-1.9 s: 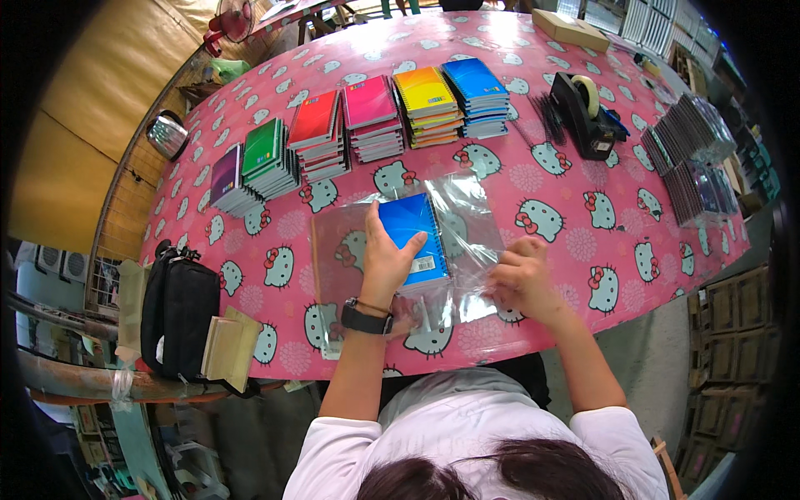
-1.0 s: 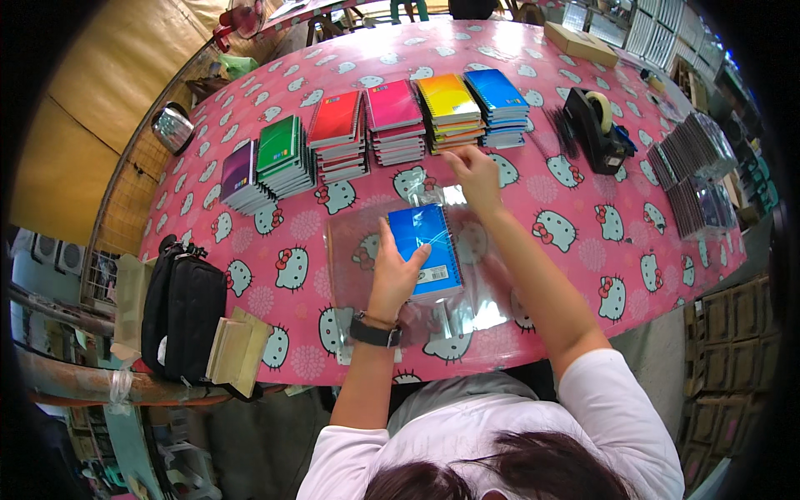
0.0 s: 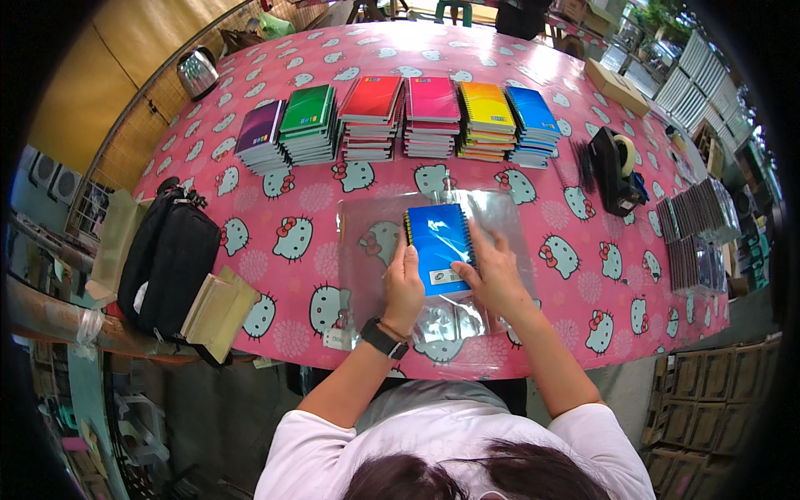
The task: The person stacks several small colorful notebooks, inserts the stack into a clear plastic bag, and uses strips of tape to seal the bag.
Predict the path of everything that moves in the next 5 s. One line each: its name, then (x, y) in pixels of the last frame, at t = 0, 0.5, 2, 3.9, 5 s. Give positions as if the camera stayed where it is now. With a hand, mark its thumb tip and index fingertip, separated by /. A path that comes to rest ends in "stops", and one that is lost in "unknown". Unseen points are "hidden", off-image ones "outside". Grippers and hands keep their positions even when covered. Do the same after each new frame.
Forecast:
clear plastic wrapping bag: (441, 256) (422, 261) (440, 264) (448, 261) (441, 259)
left hand: (408, 246)/(406, 227) (370, 237)/(356, 217) (424, 253)/(414, 227) (428, 268)/(417, 222) (447, 276)/(451, 225)

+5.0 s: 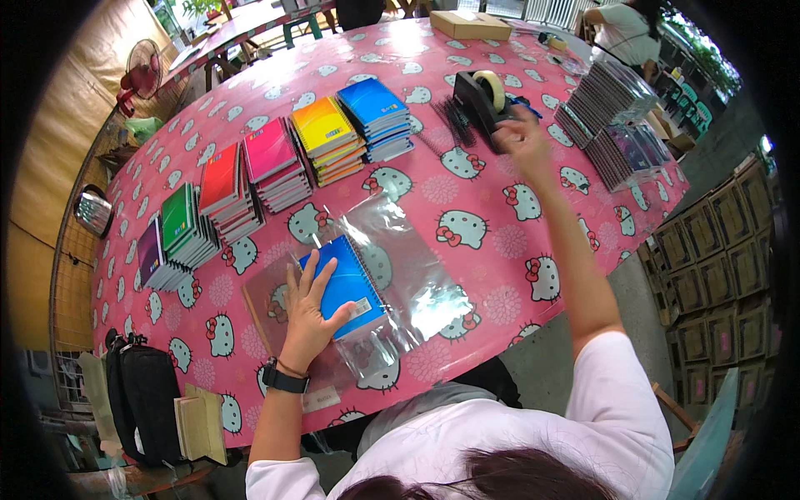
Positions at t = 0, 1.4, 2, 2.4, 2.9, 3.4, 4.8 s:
stack of small spiral notebooks with blue outer cover: (342, 286) (356, 275) (341, 288) (343, 295) (341, 289) (346, 292) (337, 293)
clear plastic wrapping bag: (348, 294) (359, 280) (341, 287) (343, 295) (342, 289) (346, 292) (336, 290)
strip of clear tape: hidden hidden hidden hidden (522, 111) (520, 140) hidden
left hand: (360, 306)/(341, 257) (352, 278)/(307, 254) (343, 331)/(289, 300) (351, 339)/(341, 290) (350, 341)/(347, 291) (354, 342)/(348, 289) (347, 303)/(315, 281)
right hand: (503, 143)/(516, 115) (375, 278)/(375, 247) (408, 294)/(373, 259) (409, 307)/(351, 299) (526, 109)/(531, 113) (517, 133)/(519, 141) (358, 308)/(341, 266)

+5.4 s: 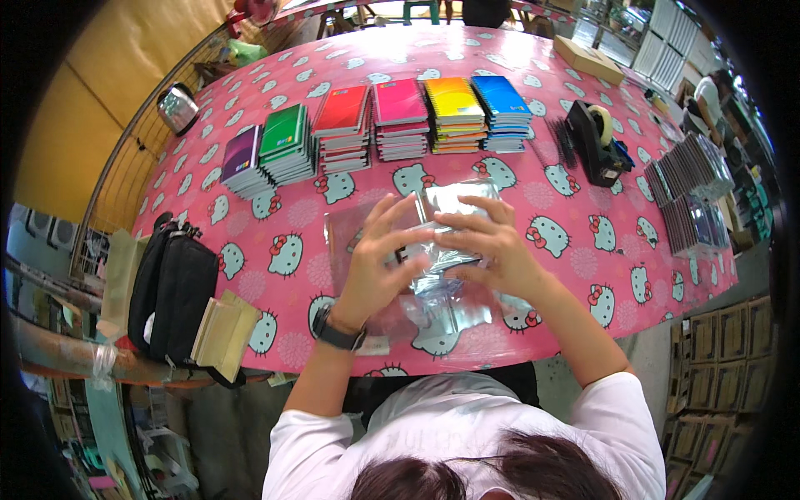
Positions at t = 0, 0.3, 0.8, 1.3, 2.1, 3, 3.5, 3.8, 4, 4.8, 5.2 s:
strip of clear tape: hidden hidden (607, 148) (521, 229) (453, 272) hidden hidden hidden hidden hidden hidden
left hand: (425, 255)/(427, 228) (421, 279)/(422, 253) (423, 274)/(425, 250) (431, 274)/(432, 248) (446, 277)/(436, 241) (433, 248)/(399, 195) (356, 213)/(320, 168) (450, 283)/(402, 217) (453, 272)/(393, 200) (377, 257)/(370, 247) (390, 281)/(380, 254)
right hand: (450, 263)/(440, 236) (540, 195)/(534, 180) (614, 150)/(613, 159) (526, 207)/(521, 211) (449, 268)/(457, 284) (450, 276)/(441, 208) (516, 202)/(516, 167) (441, 295)/(450, 216) (462, 278)/(477, 205) (484, 290)/(470, 251) (493, 294)/(457, 254)

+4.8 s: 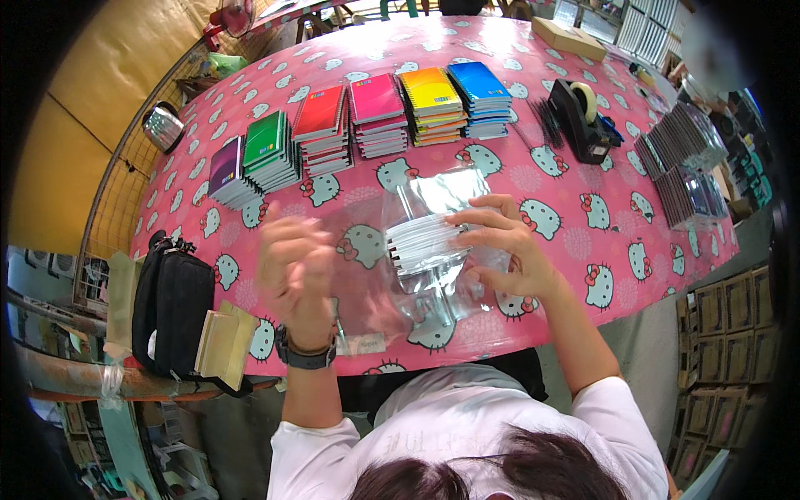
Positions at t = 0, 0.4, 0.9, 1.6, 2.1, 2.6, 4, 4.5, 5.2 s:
left hand: (358, 256)/(350, 247) (375, 279)/(364, 252) (414, 299)/(396, 251) (391, 213)/(384, 194) (420, 318)/(411, 259) (435, 321)/(434, 254) (432, 317)/(445, 253) (438, 273)/(410, 224) (427, 263)/(424, 246)
right hand: (474, 281)/(455, 242) (483, 284)/(442, 247) (479, 289)/(432, 253) (475, 301)/(424, 271) (473, 301)/(421, 274) (556, 154)/(544, 135) (447, 236)/(472, 214) (466, 213)/(458, 187) (437, 277)/(438, 245)

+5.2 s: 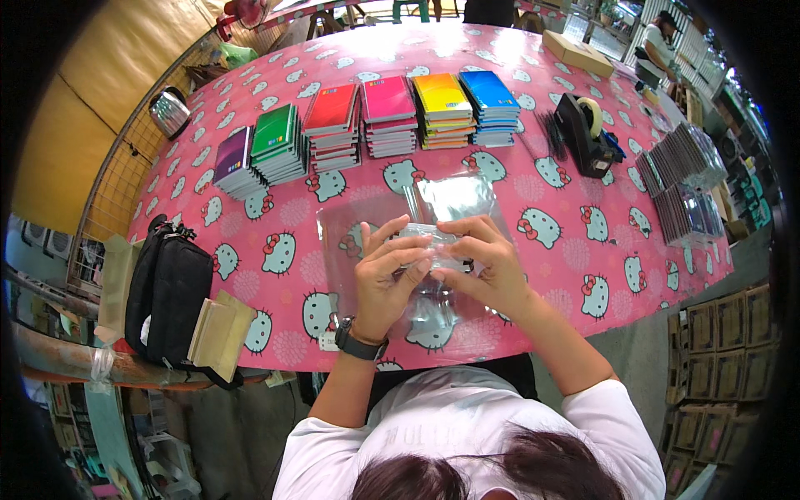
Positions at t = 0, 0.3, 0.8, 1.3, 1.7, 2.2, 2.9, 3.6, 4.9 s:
stack of small spiral notebooks with blue outer cover: (432, 256) (430, 254) (424, 263) (417, 263) (426, 262) (428, 261) (662, 222) (706, 199) hidden
clear plastic wrapping bag: (432, 254) (430, 251) (424, 263) (417, 263) (426, 262) (428, 261) (662, 222) (706, 199) hidden
strip of clear tape: hidden hidden (608, 143) (597, 141) (512, 174) (437, 230) hidden hidden hidden
left hand: (429, 262)/(427, 245) (412, 237)/(369, 190) (456, 300)/(446, 253) (445, 297)/(439, 254) (453, 299)/(450, 251) (447, 305)/(417, 231) (535, 274)/(536, 218) (391, 281)/(384, 248) (256, 203)/(254, 197)
right hand: (438, 277)/(441, 245) (425, 238)/(433, 230) (607, 145)/(612, 147) (600, 145)/(599, 148) (515, 171)/(515, 178) (436, 239)/(457, 241) (643, 242)/(682, 229) (703, 198)/(717, 192) (238, 180)/(224, 163)

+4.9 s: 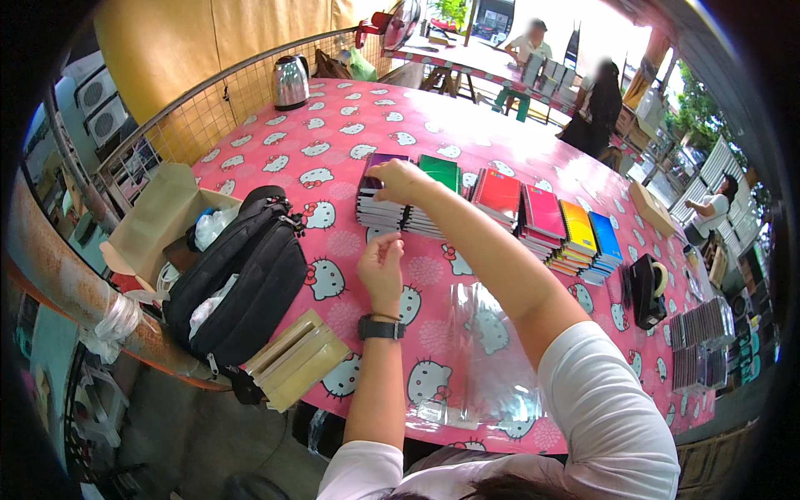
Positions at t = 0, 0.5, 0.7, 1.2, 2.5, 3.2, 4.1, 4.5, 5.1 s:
purple spiral notebook: (379, 171) (393, 171) (357, 241) (419, 298) (417, 273) (427, 289) (430, 292) (427, 295) (430, 262)
purple spiral notebook: hidden hidden hidden (416, 293) hidden (460, 352) stops
green spiral notebooks: (439, 174) (439, 174) (439, 174) (431, 177) (440, 300) (510, 322) stops
left hand: (397, 241)/(397, 234) (367, 233)/(342, 220) (381, 236)/(346, 210) (417, 265)/(407, 258) (427, 271)/(424, 260) (424, 257)/(431, 249) (422, 252)/(425, 251) (426, 268)/(427, 255) (420, 241)/(412, 228)
right hand: (376, 202)/(365, 176) (380, 190)/(381, 186) (371, 249)/(361, 233) (427, 212)/(427, 180) (454, 282)/(446, 266) (452, 262)/(453, 250) (446, 271)/(443, 266) (445, 273)/(445, 258) (444, 259)/(459, 224)

